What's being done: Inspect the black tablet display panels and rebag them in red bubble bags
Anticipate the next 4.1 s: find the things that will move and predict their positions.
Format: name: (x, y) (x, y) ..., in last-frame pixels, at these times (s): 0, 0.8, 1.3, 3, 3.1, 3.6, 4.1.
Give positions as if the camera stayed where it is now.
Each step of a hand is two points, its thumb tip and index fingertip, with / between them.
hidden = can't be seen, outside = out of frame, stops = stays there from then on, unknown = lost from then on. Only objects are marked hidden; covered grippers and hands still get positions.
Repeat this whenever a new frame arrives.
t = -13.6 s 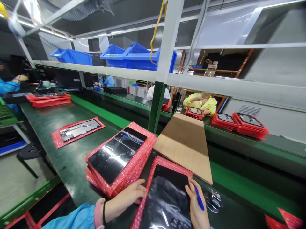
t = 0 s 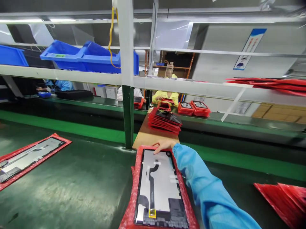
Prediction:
black tablet display panel: (159, 188) (160, 188) (161, 183) (166, 142) (159, 137) (150, 131) (157, 135)
left hand: (143, 187)/(147, 183) (137, 181)/(141, 175) (156, 175)/(158, 168) (139, 132)/(141, 130) (135, 131)/(137, 130) (135, 143)/(136, 143) (133, 134)/(135, 133)
right hand: (152, 144)/(151, 144) (177, 181)/(183, 191) (177, 181)/(182, 191) (183, 153)/(174, 143) (177, 150)/(175, 139) (163, 152)/(183, 135) (170, 154)/(184, 139)

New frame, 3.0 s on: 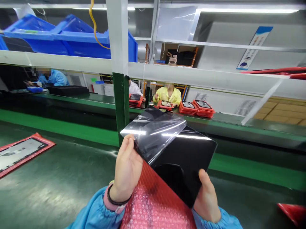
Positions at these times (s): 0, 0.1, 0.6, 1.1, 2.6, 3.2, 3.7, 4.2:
black tablet display panel: (170, 153) (161, 145) (148, 137) (158, 143) (149, 158) (150, 164) (161, 175) (163, 173)
left hand: (133, 137)/(136, 135) (127, 136)/(130, 135) (125, 156)/(126, 155) (123, 141)/(126, 140) (117, 128)/(119, 128) (118, 130)/(118, 132) (133, 145)/(140, 150) (136, 158)/(138, 166)
right hand: (196, 169)/(180, 152) (187, 165)/(181, 147) (167, 168)/(193, 141) (177, 173)/(194, 148) (181, 187)/(182, 200) (190, 184)/(197, 209) (179, 186)/(181, 157) (174, 190)/(209, 167)

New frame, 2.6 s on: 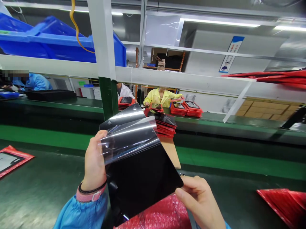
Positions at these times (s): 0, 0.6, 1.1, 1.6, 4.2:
black tablet display panel: (139, 162) (139, 168) (151, 178) (152, 175) (167, 171)
left hand: (105, 134)/(107, 133) (107, 135)/(107, 138) (121, 151)/(129, 155) (124, 164)/(127, 171) (134, 193)/(147, 145)
right hand: (171, 188)/(173, 201) (178, 184)/(186, 207) (169, 187)/(171, 158) (165, 192)/(194, 165) (195, 156)/(188, 153)

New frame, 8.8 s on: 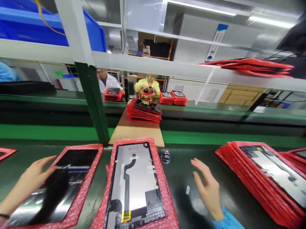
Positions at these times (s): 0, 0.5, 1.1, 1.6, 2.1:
black tablet display panel: (135, 183) (135, 183) (138, 176) (136, 160) (135, 146)
left hand: (62, 163)/(61, 162) (112, 168)/(113, 160) (133, 161)/(134, 150) (128, 138)/(129, 128) (125, 128)/(125, 119)
right hand: (195, 173)/(192, 165) (160, 178)/(155, 174) (160, 178)/(155, 176) (165, 152)/(160, 144) (156, 136)/(150, 129)

